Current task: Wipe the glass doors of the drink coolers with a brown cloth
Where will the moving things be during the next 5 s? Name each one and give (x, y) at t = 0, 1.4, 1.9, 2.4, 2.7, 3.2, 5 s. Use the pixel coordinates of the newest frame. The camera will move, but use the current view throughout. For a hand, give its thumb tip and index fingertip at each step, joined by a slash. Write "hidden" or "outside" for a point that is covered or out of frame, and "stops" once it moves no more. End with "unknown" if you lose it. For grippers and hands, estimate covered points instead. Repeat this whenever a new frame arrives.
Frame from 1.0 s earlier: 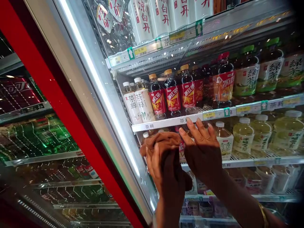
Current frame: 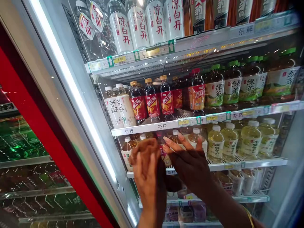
brown cloth: (150, 155) (220, 143) (232, 153) (245, 154) (244, 151) (285, 154) outside
left hand: (157, 168)/(152, 156) (218, 162)/(228, 147) (230, 164)/(241, 148) (236, 165)/(253, 150) (239, 163)/(258, 150) (267, 164)/(286, 146) outside
right hand: (172, 157)/(163, 150) (234, 151)/(245, 142) (241, 156)/(237, 151) (258, 150)/(253, 144) (264, 149)/(260, 143) (285, 148)/(279, 148) outside

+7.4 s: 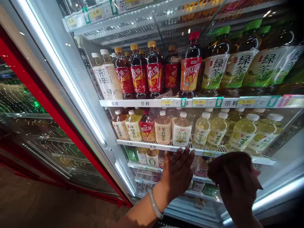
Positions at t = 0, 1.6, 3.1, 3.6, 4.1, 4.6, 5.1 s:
brown cloth: hidden (151, 154) (129, 158) (115, 158) (115, 161) (116, 156) (116, 152)
left hand: (190, 168)/(193, 153) (129, 158)/(126, 147) (116, 162)/(120, 149) (106, 161)/(103, 150) (107, 162)/(107, 151) (103, 165)/(103, 153) (108, 164)/(103, 155)

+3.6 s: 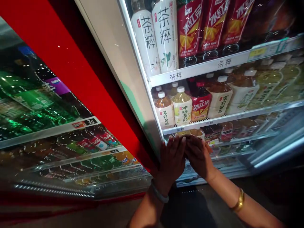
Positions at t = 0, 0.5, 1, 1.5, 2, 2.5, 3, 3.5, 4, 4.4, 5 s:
brown cloth: (195, 143) (192, 147) (193, 141) (196, 136) (200, 140) (199, 139) (203, 145) (202, 143) (198, 145) (205, 140) (205, 142)
left hand: (181, 152)/(182, 139) (179, 153)/(183, 139) (178, 158)/(182, 142) (184, 155)/(185, 144) (182, 154)/(186, 145) (182, 154)/(188, 146) (183, 155)/(189, 145) (185, 151)/(188, 141) (188, 151)/(189, 141) stops
right hand: (185, 148)/(179, 144) (183, 149)/(182, 138) (178, 150)/(184, 141) (184, 147)/(193, 139) (189, 150)/(194, 143) (184, 147)/(193, 142) (192, 151)/(202, 145) (195, 149)/(199, 142) (197, 151)/(198, 146) (199, 150)/(198, 143) (204, 152)/(194, 149)

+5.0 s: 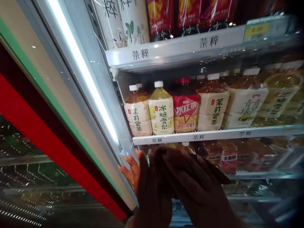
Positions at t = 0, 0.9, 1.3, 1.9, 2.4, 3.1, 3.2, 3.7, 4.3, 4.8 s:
brown cloth: (183, 163) (204, 186) (231, 192) (249, 197) (259, 196) (252, 196) (259, 190) (275, 199) (296, 202) outside
left hand: (159, 173)/(150, 154) (175, 168)/(175, 155) (196, 175)/(193, 160) (230, 180)/(228, 164) (229, 180)/(233, 167) (226, 177)/(233, 164) (228, 178)/(233, 164) (243, 192)/(256, 176) (255, 181)/(272, 166) (280, 192)/outside
right hand: (179, 182)/(160, 172) (183, 185)/(176, 182) (215, 189)/(213, 184) (242, 191)/(241, 185) (245, 192)/(245, 187) (238, 191)/(239, 184) (243, 188)/(246, 180) (250, 191)/(253, 187) (264, 191)/(260, 183) (285, 182)/(287, 172)

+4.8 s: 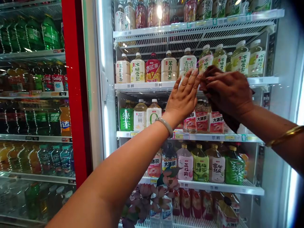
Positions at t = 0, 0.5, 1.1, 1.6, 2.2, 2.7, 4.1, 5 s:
brown cloth: (219, 95) (220, 101) (222, 99) (246, 94) (243, 107) (243, 98) (269, 101) (271, 115)
left hand: (193, 94)/(200, 76) (196, 97)/(211, 79) (198, 96)/(207, 79) (224, 92)/(235, 74) (225, 95)/(233, 77) (224, 94)/(231, 77) (242, 98)/(256, 82) (253, 105)/(265, 89)
right hand: (202, 96)/(202, 90) (212, 92)/(211, 85) (206, 96)/(205, 93) (228, 94)/(226, 88) (233, 97)/(233, 93) (234, 95)/(232, 91) (261, 88)/(253, 84) (266, 101)/(261, 97)

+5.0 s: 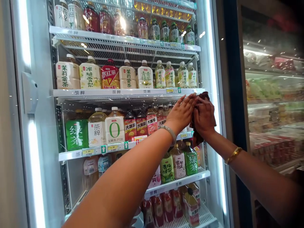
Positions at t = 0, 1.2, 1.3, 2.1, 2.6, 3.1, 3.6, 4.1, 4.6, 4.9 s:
brown cloth: (201, 115) (210, 127) (204, 125) (202, 131) (201, 127) (201, 135) (205, 136) (203, 134) (196, 136) (199, 139)
left hand: (190, 110)/(195, 97) (196, 119)/(197, 105) (195, 120)/(197, 105) (193, 119)/(195, 106) (193, 120)/(197, 107) (193, 121)/(197, 108) (193, 124)/(197, 111) (187, 135)/(193, 121) (187, 141)/(189, 127) (185, 144)/(188, 129)
right hand: (197, 106)/(195, 103) (206, 120)/(205, 114) (201, 121)/(200, 116) (204, 122)/(204, 117) (198, 125)/(199, 118) (201, 138)/(202, 129) (192, 141)/(199, 130) (194, 143)/(198, 133) (190, 146)/(191, 134) (191, 147)/(197, 136)

